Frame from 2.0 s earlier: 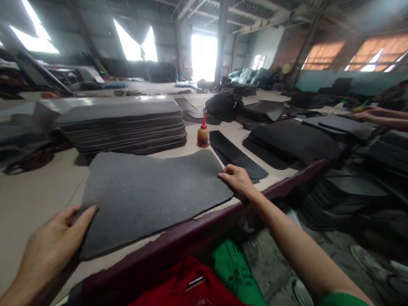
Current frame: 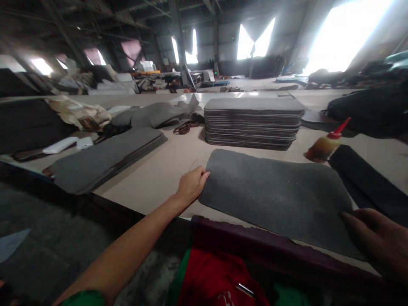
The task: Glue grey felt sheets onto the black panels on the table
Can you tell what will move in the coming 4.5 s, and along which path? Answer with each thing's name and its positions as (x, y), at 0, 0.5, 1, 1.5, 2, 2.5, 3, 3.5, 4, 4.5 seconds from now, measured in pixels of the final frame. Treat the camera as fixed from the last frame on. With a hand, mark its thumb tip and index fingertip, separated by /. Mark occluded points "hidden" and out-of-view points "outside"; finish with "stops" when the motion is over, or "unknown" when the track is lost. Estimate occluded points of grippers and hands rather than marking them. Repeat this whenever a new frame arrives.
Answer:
grey felt sheet: (271, 196) (271, 194) (268, 194) (270, 194) (265, 191) (261, 191) (256, 190) (250, 189) (257, 192) (256, 188)
left hand: (208, 173)/(204, 177) (209, 175)/(204, 178) (208, 176)/(208, 169) (214, 175)/(215, 179) (240, 180)/(238, 168) unknown
right hand: (343, 213)/(349, 218) (343, 213)/(350, 219) (343, 212)/(349, 215) (354, 212)/(360, 212) (310, 207)/(312, 195) (295, 182)/(300, 175) (278, 174)/(275, 164) (254, 166)/(258, 156) (304, 183)/(325, 178) (263, 176)/(267, 164)

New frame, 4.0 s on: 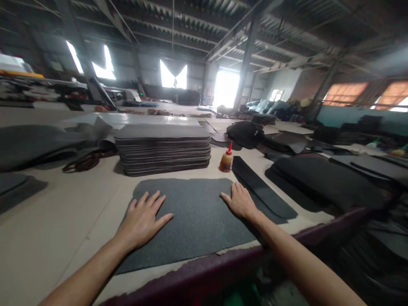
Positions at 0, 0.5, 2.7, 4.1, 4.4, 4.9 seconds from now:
grey felt sheet: (190, 218) (187, 215) hidden (192, 235) (189, 235) (181, 232)
left hand: (170, 213)/(164, 196) (180, 204)/(180, 192) (103, 119)/(112, 115) outside/(112, 276) (151, 208)/(152, 200) (159, 205)/(156, 195)
right hand: (222, 193)/(233, 185) (189, 201)/(192, 187) (249, 123)/(248, 127) unknown

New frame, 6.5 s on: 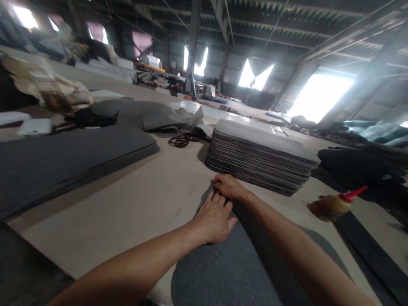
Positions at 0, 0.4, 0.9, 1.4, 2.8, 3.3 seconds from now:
right hand: (214, 184)/(213, 185) (226, 178)/(226, 180) (225, 191)/(223, 190) (229, 188)/(227, 186) (238, 197)/(231, 195) (252, 187)/(248, 188)

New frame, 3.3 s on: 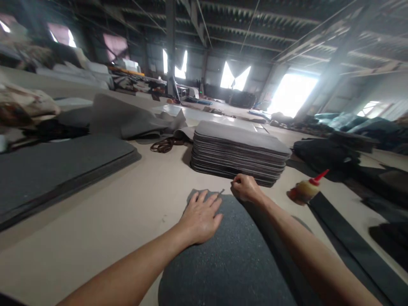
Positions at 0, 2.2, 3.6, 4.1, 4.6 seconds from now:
grey felt sheet: (235, 257) (270, 279) hidden hidden hidden
black panel: hidden hidden (349, 226) outside (281, 114)
left hand: (221, 214)/(222, 201) outside/(197, 269) (230, 153)/(230, 154) (208, 182)/(203, 181) (211, 63)/(207, 72)
right hand: (236, 184)/(233, 185) outside unknown

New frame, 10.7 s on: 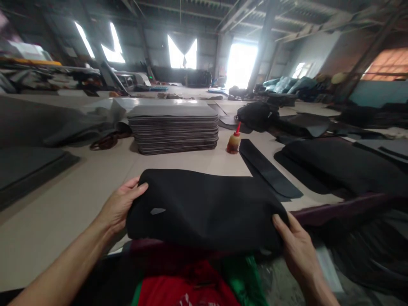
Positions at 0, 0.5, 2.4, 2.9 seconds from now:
black panel: (207, 208) (196, 183) (197, 187) (206, 187)
small grey felt scrap: (157, 211) (159, 200) hidden hidden
left hand: (152, 187)/(151, 176) (143, 180)/(135, 169) unknown
right hand: (273, 216)/(268, 207) (248, 185)/(253, 178) (250, 191)/(247, 192) (249, 194)/(248, 195)

